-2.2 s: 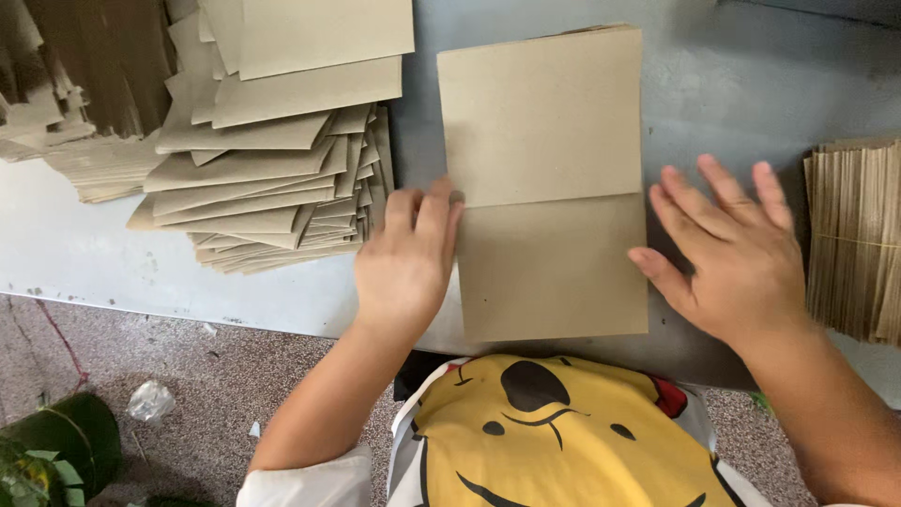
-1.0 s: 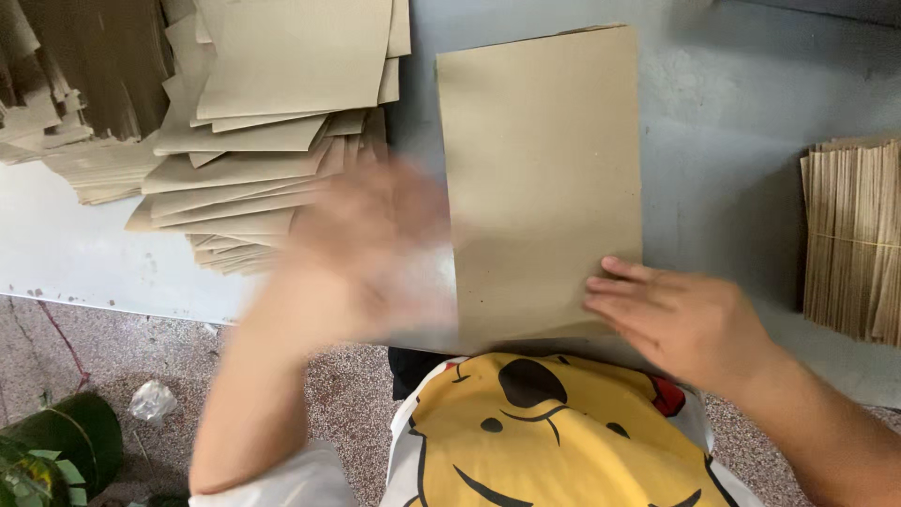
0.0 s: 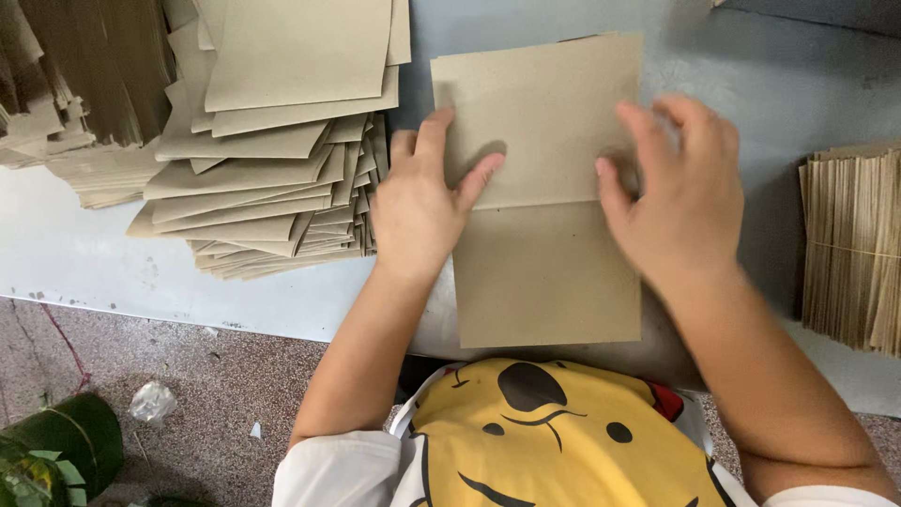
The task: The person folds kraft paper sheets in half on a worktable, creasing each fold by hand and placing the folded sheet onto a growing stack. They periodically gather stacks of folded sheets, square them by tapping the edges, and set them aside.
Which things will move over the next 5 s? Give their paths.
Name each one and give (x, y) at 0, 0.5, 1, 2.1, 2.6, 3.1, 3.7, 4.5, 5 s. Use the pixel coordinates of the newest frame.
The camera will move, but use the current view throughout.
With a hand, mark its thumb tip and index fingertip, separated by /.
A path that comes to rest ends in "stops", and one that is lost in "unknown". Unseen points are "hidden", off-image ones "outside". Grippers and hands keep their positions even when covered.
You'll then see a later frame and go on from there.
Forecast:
kraft paper sheet: (538, 124) (522, 165) (540, 119) (295, 44) hidden hidden hidden hidden hidden
loose bunch of folded kraft sheets: (279, 113) (279, 113) (279, 113) (275, 125) (249, 171) (301, 188) (287, 175) (470, 244) (474, 261)
left hand: (495, 160)/(443, 112) (480, 203)/(441, 158) (304, 316)/(295, 305) (232, 264)/(216, 234) (285, 219)/(264, 207) (273, 265)/(249, 231) (286, 220)/(266, 199) (387, 246)/(403, 221) (442, 284)/(407, 233)
right hand: (594, 171)/(611, 128) (608, 246)/(623, 219) (539, 194)/(543, 182) (326, 113)/(317, 97) (295, 199)/(254, 153) (277, 21)/(333, 1) (256, 109)/(234, 43) (670, 182)/(683, 100) (524, 250)/(547, 166)

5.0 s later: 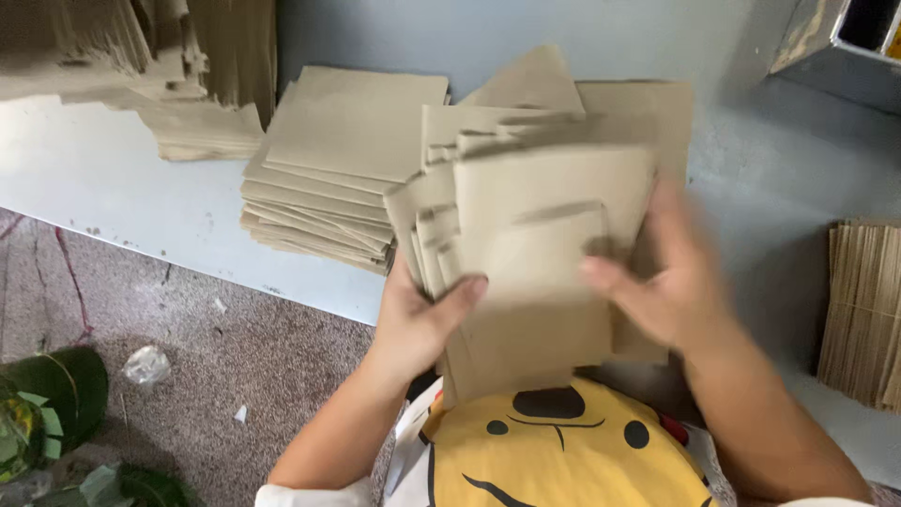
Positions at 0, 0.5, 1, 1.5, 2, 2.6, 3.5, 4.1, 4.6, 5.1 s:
loose bunch of folded kraft sheets: (528, 253) (603, 178) (615, 274) (633, 225) (642, 284) (686, 301) (757, 247) (636, 204) (563, 180) (652, 267)
left hand: (482, 279)/(454, 223) (535, 287)/(509, 181) (551, 337)/(468, 180) (586, 323)/(516, 180) (590, 349)/(532, 283) (600, 370)/(558, 272) (656, 300)/(694, 271) (583, 309)/(539, 282) (526, 190)/(468, 126) (606, 323)/(548, 196)
right hand: (578, 254)/(612, 173) (646, 315)/(683, 172) (706, 172)/(650, 155) (636, 357)/(710, 165) (741, 266)/(835, 190) (745, 399)/(784, 216) (752, 353)/(738, 319) (532, 107)/(623, 120) (515, 59)/outside (675, 304)/(694, 187)

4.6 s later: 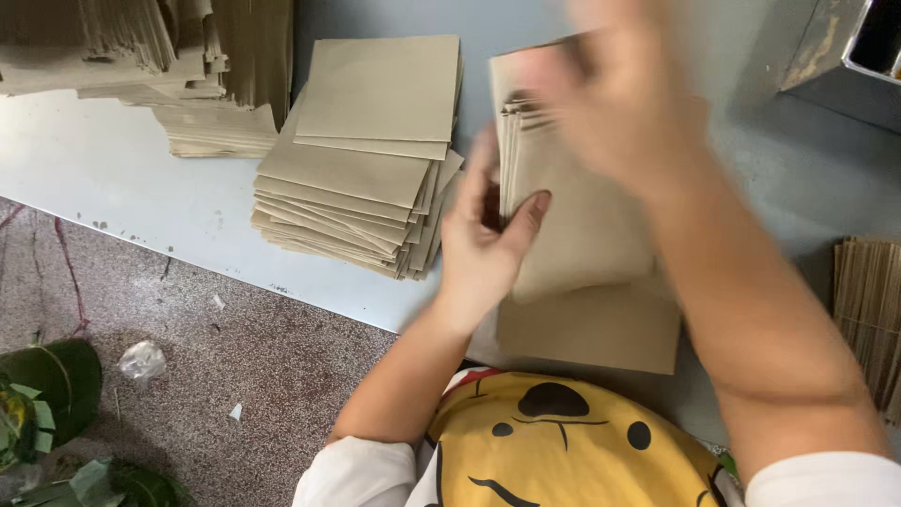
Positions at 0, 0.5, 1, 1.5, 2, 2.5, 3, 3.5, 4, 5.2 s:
loose bunch of folded kraft sheets: (577, 190) (665, 279) (513, 134) (369, 113) (376, 166) (376, 209) (388, 237) (358, 247) hidden hidden
thick stack of folded kraft sheets: (359, 165) (359, 165) (359, 165) (359, 165) (377, 198) (388, 224) (388, 245) (364, 248) (362, 220) (345, 224)
left hand: (541, 199)/(486, 135) (618, 332)/(570, 207) (429, 320)/(334, 286) (282, 240)/(314, 220) (358, 213)/(331, 186) (330, 226)/(292, 186) (356, 264)/(297, 223) (307, 273)/(310, 225) (398, 313)/(233, 252) (389, 283)/(329, 266)
right hand: (540, 73)/outside (685, 315)/(706, 202) (565, 173)/(562, 95) (387, 105)/(397, 85) (387, 167)/(391, 125) (398, 158)/(438, 107) (399, 219)/(401, 157) (375, 235)/(362, 146) (422, 255)/(393, 95) (387, 211)/(392, 102)

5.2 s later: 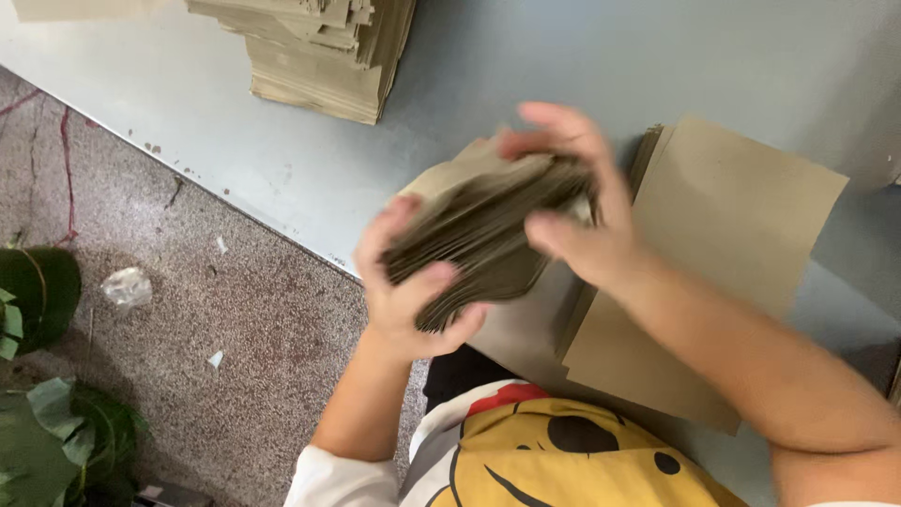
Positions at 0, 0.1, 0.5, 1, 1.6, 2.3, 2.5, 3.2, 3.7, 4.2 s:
thick stack of folded kraft sheets: (486, 232) (500, 225) (486, 192) (480, 202) (471, 180) (482, 188) (484, 184) (501, 219) (487, 207) (479, 151)
left hand: (491, 296)/(454, 271) (497, 285)/(473, 268) (477, 255)/(387, 205) (476, 255)/(395, 185) (480, 235)/(368, 165) (501, 239)/(449, 167) (495, 237)/(456, 174) (499, 262)/(456, 183) (499, 255)/(423, 161) (467, 214)/(394, 142)
right hand: (530, 228)/(539, 107) (538, 195)/(574, 106) (588, 256)/(580, 54) (515, 249)/(515, 144) (518, 232)/(528, 89) (545, 219)/(531, 91) (525, 236)/(541, 134) (466, 369)/(437, 134) (493, 276)/(472, 79) (677, 178)/(556, 63)

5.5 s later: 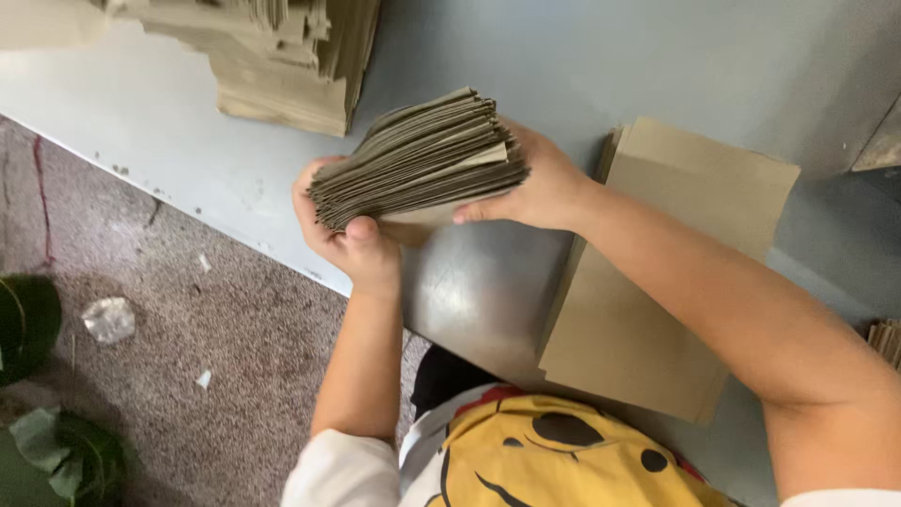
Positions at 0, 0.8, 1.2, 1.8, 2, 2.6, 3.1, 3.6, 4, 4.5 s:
thick stack of folded kraft sheets: (420, 166) (502, 68) (498, 50) (475, 78) stops
kraft paper sheet: (669, 268) (669, 268) (669, 268) (669, 268) (669, 268) (663, 280) (654, 287) (656, 290) (657, 272) (648, 257)
left hand: (361, 227)/(334, 159) outside outside (548, 377)/(552, 358) (537, 381)/(541, 358) (521, 354)/(543, 330) (540, 313)/(569, 290) (545, 322)/(575, 311) (542, 302)/(564, 281) (567, 276)/(569, 237)
right hand: (454, 219)/(455, 140) outside unknown

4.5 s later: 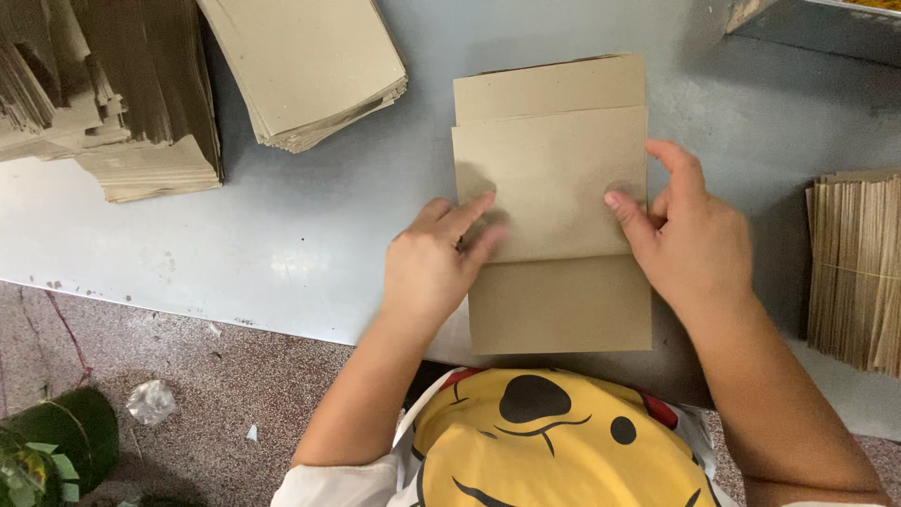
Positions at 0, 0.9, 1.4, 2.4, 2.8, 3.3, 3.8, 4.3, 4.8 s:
kraft paper sheet: (552, 187) (545, 185) (371, 221) stops
kraft paper sheet: (560, 299) (560, 299) (551, 204) (583, 176) (560, 136) (552, 136) (554, 140) (552, 143) (361, 220)
left hand: (500, 236)/(487, 195) (505, 267)/(516, 235) (472, 354)/(471, 310) (497, 203)/(478, 198) (484, 146)/(459, 151) (508, 166)/(491, 134) (509, 250)/(520, 208) (522, 235)/(546, 194) (390, 297)/(383, 273)
right hand: (614, 206)/(653, 155) (581, 358)/(577, 313) (583, 350)/(580, 330) (661, 245)/(643, 192) (609, 143)/(673, 73) (609, 140)/(647, 94) (546, 276)/(544, 220) (580, 367)/(582, 306) (598, 363)/(592, 331)

